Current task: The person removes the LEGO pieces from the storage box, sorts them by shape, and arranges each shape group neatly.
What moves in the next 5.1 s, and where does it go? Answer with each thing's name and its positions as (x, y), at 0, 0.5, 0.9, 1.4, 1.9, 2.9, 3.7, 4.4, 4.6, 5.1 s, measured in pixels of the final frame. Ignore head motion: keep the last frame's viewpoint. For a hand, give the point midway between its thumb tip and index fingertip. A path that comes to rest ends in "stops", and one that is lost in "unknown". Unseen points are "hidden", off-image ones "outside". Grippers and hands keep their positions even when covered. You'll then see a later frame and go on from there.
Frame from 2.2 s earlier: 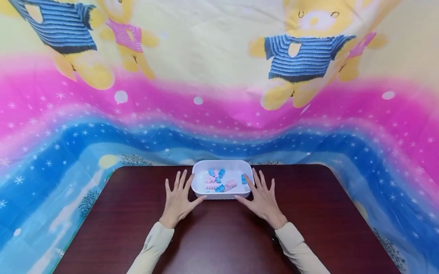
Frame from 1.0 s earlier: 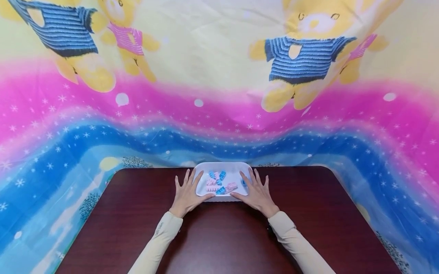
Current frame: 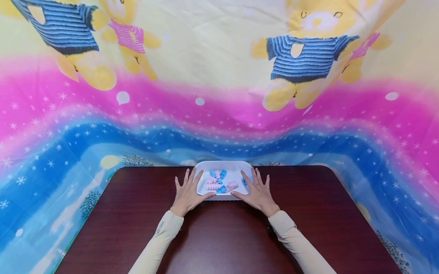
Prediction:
white plastic storage box: (224, 180) (223, 181) (223, 185) (222, 191) stops
blue LEGO brick: (223, 174) (223, 176) (223, 180) (222, 184) stops
blue LEGO brick: (244, 182) (244, 184) (244, 188) (245, 193) (244, 196) (245, 192) stops
left hand: (210, 183) (210, 184) (209, 189) (209, 194) unknown
right hand: (240, 182) (240, 184) (240, 188) (240, 195) (240, 197) (241, 198) (237, 194) (233, 190) (231, 188) (229, 187)

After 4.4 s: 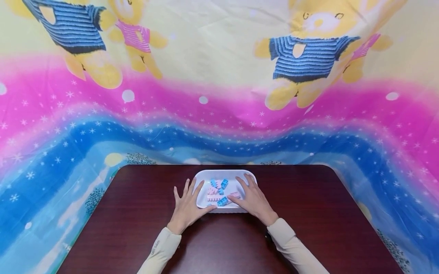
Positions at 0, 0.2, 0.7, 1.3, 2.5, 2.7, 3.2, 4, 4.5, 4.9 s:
right hand: (235, 188) (233, 186) (231, 185) (227, 187) (224, 185) stops

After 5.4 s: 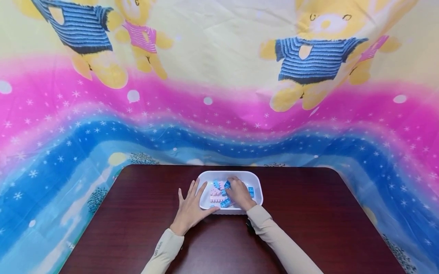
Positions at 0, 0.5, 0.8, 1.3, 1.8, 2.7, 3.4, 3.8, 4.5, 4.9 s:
blue LEGO brick: (228, 185) (228, 185) (228, 185) (227, 185) (227, 185) (227, 187) (225, 190) (225, 192) (222, 198) (221, 203)
right hand: (229, 185) (228, 185) (228, 185) (228, 185) (228, 184) (228, 187) (227, 190) (226, 192) (223, 198) (220, 203)

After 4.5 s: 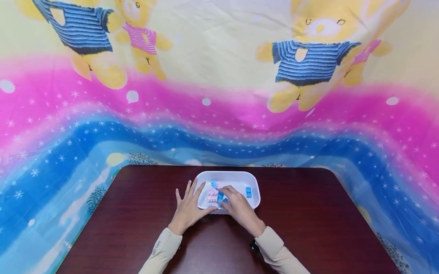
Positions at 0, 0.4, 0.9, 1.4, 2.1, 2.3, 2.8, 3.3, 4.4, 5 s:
blue LEGO brick: (220, 197) (219, 202) (216, 209) (215, 215) (213, 223) (213, 226) (212, 230) (212, 234) stops
right hand: (221, 197) (218, 202) (216, 209) (215, 215) (212, 223) (212, 226) (212, 230) (211, 234) stops

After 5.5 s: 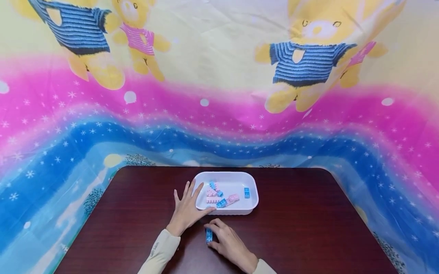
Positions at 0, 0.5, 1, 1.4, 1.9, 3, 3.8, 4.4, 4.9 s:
right hand: (208, 236) (208, 233) (210, 227) (213, 219) (219, 211) (227, 205) (233, 199) (237, 196) (238, 195)

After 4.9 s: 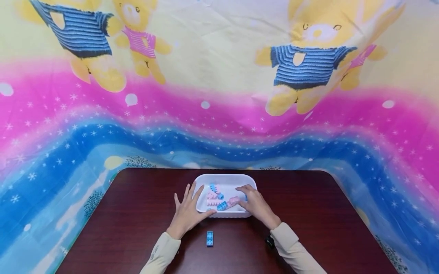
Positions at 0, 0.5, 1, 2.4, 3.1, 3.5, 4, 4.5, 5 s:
right hand: (239, 197) (241, 197) (242, 196) (244, 195) (247, 196) (248, 196) (248, 197) (248, 198) (245, 194)

